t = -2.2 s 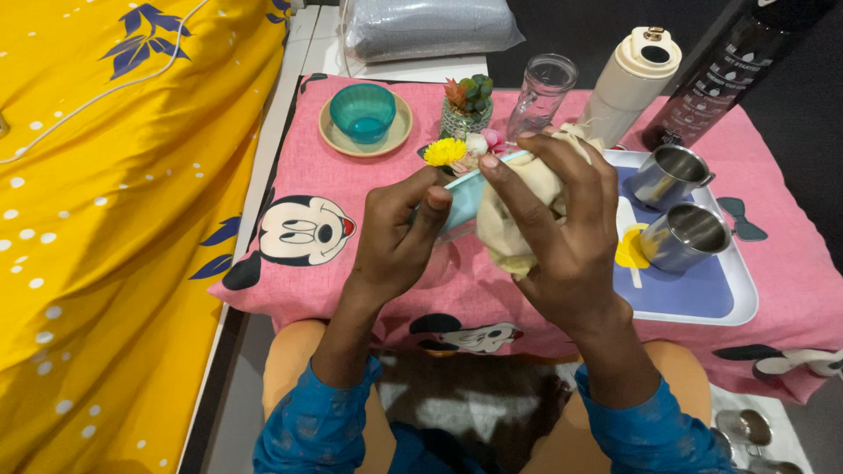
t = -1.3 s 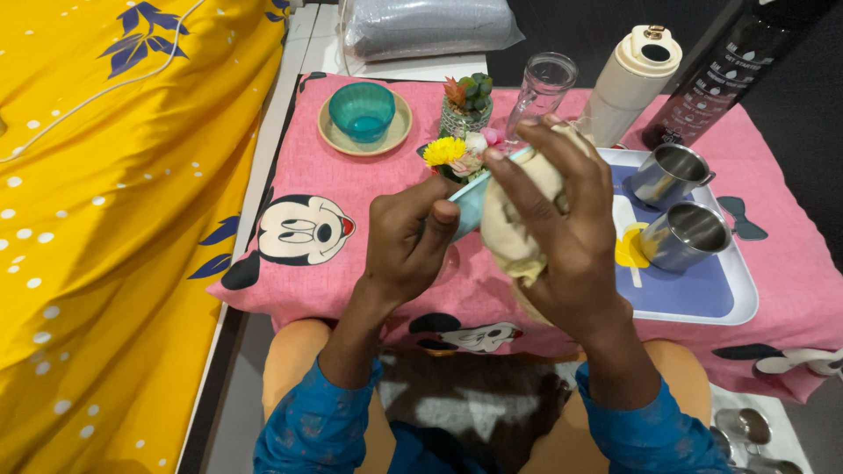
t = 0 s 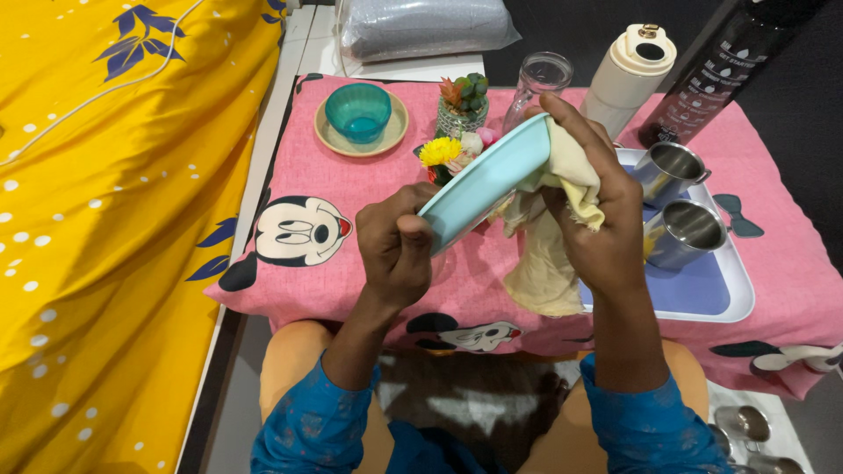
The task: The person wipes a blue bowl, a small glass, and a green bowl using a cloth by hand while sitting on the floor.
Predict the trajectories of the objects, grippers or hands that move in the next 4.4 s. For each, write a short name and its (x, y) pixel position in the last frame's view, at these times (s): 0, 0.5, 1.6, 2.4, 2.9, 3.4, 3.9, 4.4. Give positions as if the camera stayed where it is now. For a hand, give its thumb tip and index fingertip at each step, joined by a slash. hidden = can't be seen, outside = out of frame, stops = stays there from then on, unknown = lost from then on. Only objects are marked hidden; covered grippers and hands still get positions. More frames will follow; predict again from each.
light blue plastic bowl: (487, 183) (484, 188) (479, 200) (489, 188) (482, 178) (479, 193) (477, 202) (485, 193)
pale yellow cloth: (553, 213) (546, 204) (521, 223) (550, 213) (551, 206) (522, 215) (514, 223) (542, 219)
left hand: (418, 224)/(446, 205) (442, 179)/(447, 206) (449, 198)/(448, 222) (429, 216)/(457, 207) (404, 186)/(439, 200) (435, 185)/(457, 197) (441, 198)/(462, 202) (432, 203)/(461, 201)
right hand: (527, 190)/(547, 110) (538, 198)/(531, 112) (507, 209)/(501, 142) (533, 190)/(543, 113) (543, 181)/(548, 109) (507, 197)/(505, 137) (497, 210)/(485, 155) (520, 199)/(531, 130)

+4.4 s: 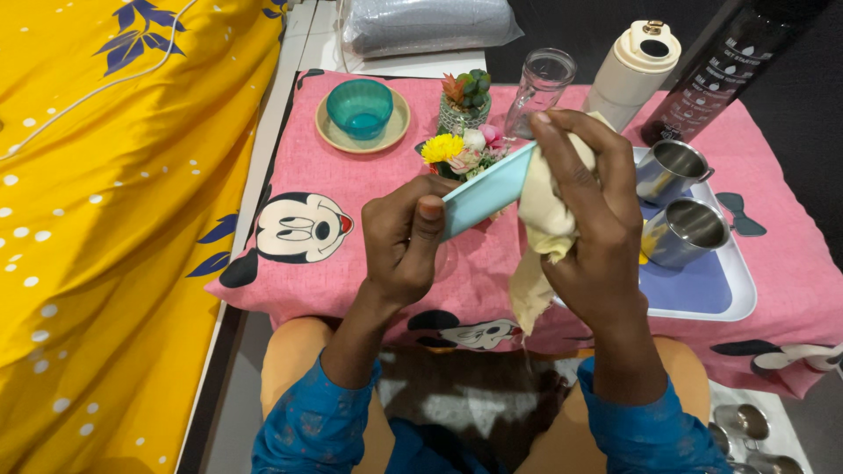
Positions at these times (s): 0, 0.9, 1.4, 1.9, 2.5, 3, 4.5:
light blue plastic bowl: (487, 191) (475, 174) (476, 173) (482, 190) (481, 200) (481, 186) (432, 136)
pale yellow cloth: (544, 217) (553, 214) (550, 209) (537, 212) (518, 223) (542, 216) (496, 177)
left hand: (435, 200)/(463, 198) (368, 208)/(406, 211) (378, 188)/(419, 195) (440, 186)/(442, 203) (449, 197)/(456, 204) (413, 192)/(434, 202) (355, 152)/(387, 150)
right hand: (522, 197)/(534, 128) (522, 192)/(555, 110) (554, 208)/(557, 101) (516, 194)/(524, 134) (511, 206)/(496, 149) (528, 193)/(545, 121) (512, 218)/(485, 130)

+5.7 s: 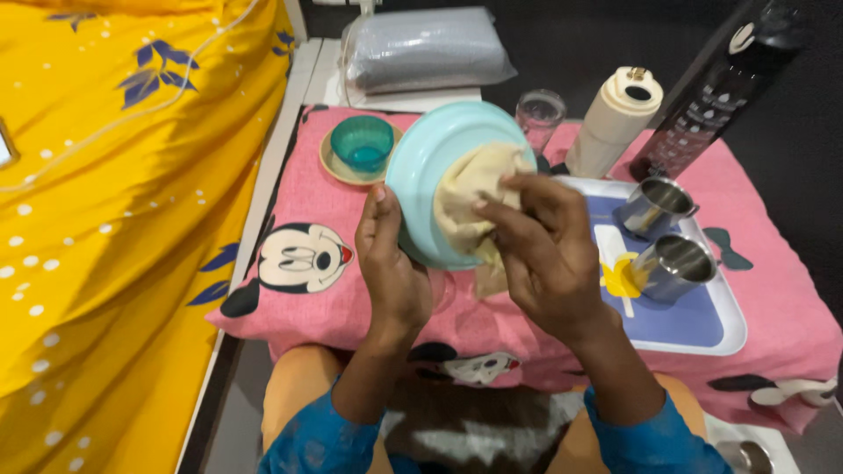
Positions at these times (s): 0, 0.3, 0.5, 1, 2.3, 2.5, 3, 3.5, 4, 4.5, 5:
light blue plastic bowl: (456, 184) (461, 191) (461, 191) (473, 187) (449, 175) (438, 171) (417, 165) (420, 162) (435, 166) (446, 170) (479, 186)
pale yellow cloth: (477, 200) (483, 197) (484, 201) (484, 198) (494, 206) (487, 206) (476, 209) (464, 214) (462, 214) (463, 215) (483, 209)
left hand: (378, 189)/(405, 176) (385, 191)/(419, 177) (385, 193)/(423, 180) (399, 188)/(433, 180) (380, 194)/(409, 202) (369, 200)/(398, 208) (348, 203)/(374, 203) (349, 204)/(376, 205) (364, 201)/(395, 203) (377, 199)/(408, 188) (418, 208)/(441, 220)
right hand: (502, 233)/(481, 207) (493, 239)/(476, 217) (501, 235)/(472, 208) (487, 238)/(460, 218) (502, 206)/(491, 162) (500, 212)/(483, 167) (494, 225)/(462, 184) (470, 238)/(443, 208) (469, 242)/(440, 215) (467, 244)/(442, 214) (491, 225)/(463, 200)

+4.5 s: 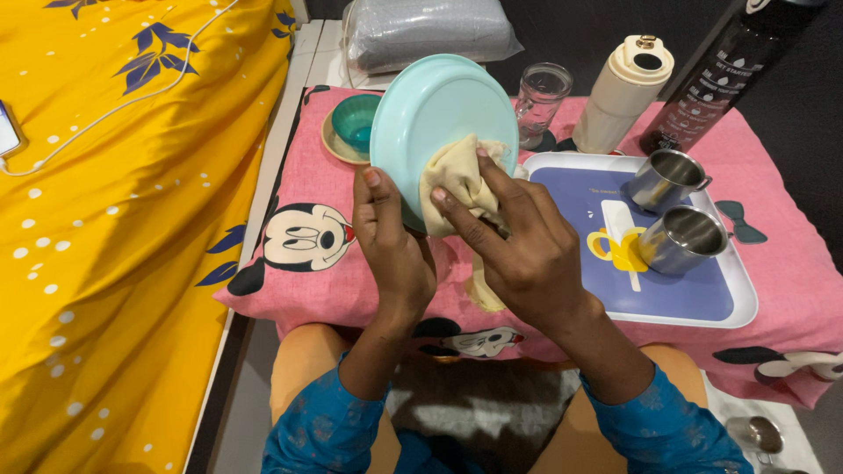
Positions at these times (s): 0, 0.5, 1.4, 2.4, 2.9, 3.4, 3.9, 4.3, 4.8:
light blue plastic bowl: (441, 142) (477, 159) (477, 168) (430, 144) (411, 140) (405, 139) (417, 138) (432, 141) (440, 143)
pale yellow cloth: (460, 190) (480, 183) (528, 172) (504, 175) (486, 180) (473, 186) (467, 189) stops
left hand: (369, 175)/(402, 163) (413, 184)/(438, 196) (422, 187)/(441, 212) (353, 183)/(382, 198) (336, 184)/(363, 207) (330, 184)/(360, 194) (346, 185)/(378, 193) (360, 186)/(393, 184) (370, 184)/(401, 187)
right hand: (465, 221)/(437, 189) (489, 200)/(459, 173) (548, 161)/(526, 127) (517, 179)/(488, 140) (507, 194)/(466, 155) (482, 207)/(448, 171) (476, 212)/(443, 180) (473, 215)/(442, 187) (479, 219)/(443, 189)

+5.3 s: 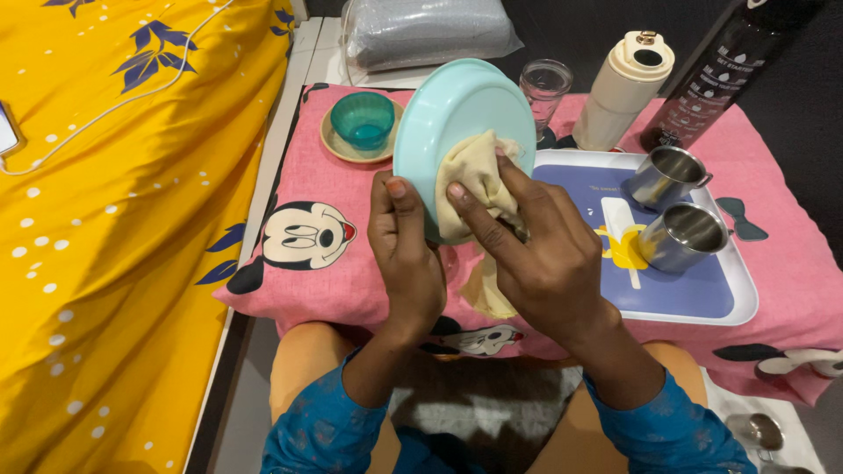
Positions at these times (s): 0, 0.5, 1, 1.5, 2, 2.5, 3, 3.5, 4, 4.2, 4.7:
light blue plastic bowl: (461, 147) (482, 170) (463, 157) (422, 138) (416, 134) (434, 133) (452, 142) (491, 160) (487, 172) (480, 164) (430, 140)
pale yellow cloth: (476, 190) (519, 178) (529, 169) (500, 172) (475, 184) (469, 190) (469, 190) (500, 181) (533, 176) (535, 171) (502, 172)
left hand: (391, 183)/(423, 199) (433, 190)/(453, 212) (398, 190)/(424, 210) (346, 189)/(375, 213) (341, 182)/(369, 210) (358, 184)/(389, 188) (380, 180)/(413, 186) (428, 184)/(451, 203) (438, 189)/(458, 210) (422, 184)/(440, 208) (357, 186)/(383, 206)
right hand: (482, 217)/(451, 182) (532, 185)/(502, 149) (547, 168)/(524, 133) (513, 190)/(479, 147) (485, 209)/(450, 177) (481, 221)/(443, 189) (479, 219)/(445, 192) (509, 202)/(477, 173) (549, 172)/(523, 139) (552, 164)/(527, 128) (525, 187)/(486, 140)

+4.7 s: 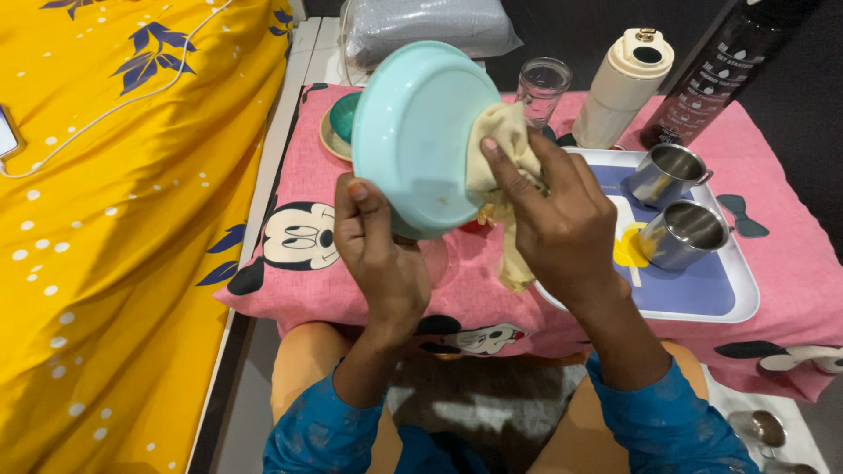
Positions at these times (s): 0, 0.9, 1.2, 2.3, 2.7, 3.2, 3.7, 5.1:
light blue plastic bowl: (428, 140) (411, 130) (426, 134) (495, 173) (500, 182) (485, 169) (451, 148) (420, 133)
pale yellow cloth: (501, 171) (464, 191) (465, 192) (518, 183) (548, 172) (554, 169) (531, 168) (457, 206)
left hand: (355, 186)/(381, 206) (340, 183)/(369, 204) (358, 184)/(387, 195) (448, 199)/(474, 201) (454, 205)/(475, 222) (421, 212)/(450, 218) (382, 217)/(407, 230) (351, 191)/(378, 206)
right hand: (524, 186)/(484, 139) (472, 216)/(437, 187) (474, 218)/(439, 190) (532, 192)/(502, 153) (573, 170)/(546, 127) (585, 168)/(560, 115) (553, 175)/(532, 129) (474, 231)/(433, 206)

